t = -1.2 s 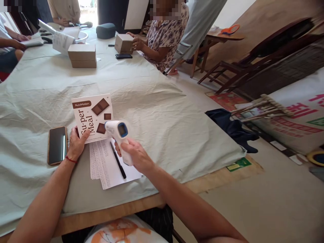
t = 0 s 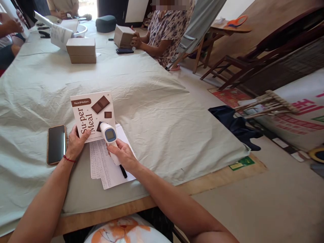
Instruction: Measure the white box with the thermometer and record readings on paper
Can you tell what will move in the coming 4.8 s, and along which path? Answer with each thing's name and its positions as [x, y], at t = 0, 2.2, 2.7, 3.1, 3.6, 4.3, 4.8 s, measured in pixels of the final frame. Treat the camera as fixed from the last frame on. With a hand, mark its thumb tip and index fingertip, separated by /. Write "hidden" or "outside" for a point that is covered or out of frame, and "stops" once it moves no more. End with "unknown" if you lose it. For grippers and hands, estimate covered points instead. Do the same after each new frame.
white Super Meal box: [93, 117] [88, 111] stops
white and blue infrared thermometer: [111, 139] [136, 136] stops
black pen: [122, 169] [122, 158] [140, 158] [131, 159] [130, 161] stops
left hand: [91, 130]/[85, 126] [87, 131]/[73, 119] [109, 164]/[106, 153] [111, 167]/[105, 153] [106, 162]/[105, 157] stops
right hand: [107, 146]/[107, 146] [118, 151]/[113, 148] [123, 144]/[120, 148] [114, 161]/[109, 159] [113, 158]/[114, 160] stops

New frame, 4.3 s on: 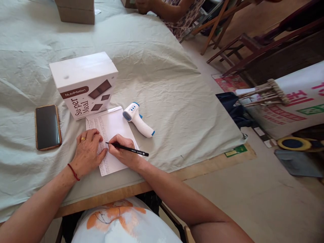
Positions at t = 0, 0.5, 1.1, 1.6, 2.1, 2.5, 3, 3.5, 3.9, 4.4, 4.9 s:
white Super Meal box: [84, 86] [84, 86] [84, 86] [84, 86] [84, 86] [84, 86] [84, 86] [84, 86] [84, 86] [88, 91] [92, 97]
black pen: [128, 148] [129, 147] [128, 149] [130, 148] [130, 147] [131, 147] [133, 146] [132, 147] [129, 149] [119, 149] [123, 154]
right hand: [111, 145]/[112, 148] [111, 144]/[112, 147] [111, 144]/[112, 147] [112, 145]/[112, 147] [112, 144]/[112, 147] [113, 144]/[114, 147] [113, 143]/[114, 146] [113, 143]/[115, 146] [117, 135]/[109, 134] [113, 142]/[105, 134] [103, 161]/[99, 133]

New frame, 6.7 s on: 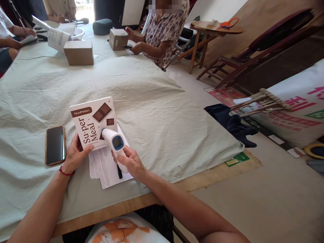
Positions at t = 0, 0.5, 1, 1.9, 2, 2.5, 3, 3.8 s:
white Super Meal box: [95, 124] [95, 124] [95, 124] [94, 124] [94, 123] [97, 114] [82, 112] [83, 113]
white and blue infrared thermometer: [117, 146] [112, 148] [112, 147] [117, 145] [122, 143] [127, 137] [132, 134] [130, 138]
black pen: [119, 169] [119, 169] [119, 169] [119, 169] [119, 169] [119, 169] [119, 169] [118, 159]
left hand: [95, 145]/[87, 131] [95, 145]/[88, 132] [95, 145]/[89, 132] [94, 145]/[87, 133] [93, 145]/[85, 133] [92, 136]/[75, 121] [83, 133]/[77, 127] [61, 136]/[45, 121]
right hand: [116, 156]/[114, 153] [110, 158]/[107, 153] [111, 158]/[107, 153] [116, 159]/[115, 154] [119, 156]/[119, 151] [122, 148]/[122, 144] [128, 140]/[125, 140] [114, 158]/[112, 147]

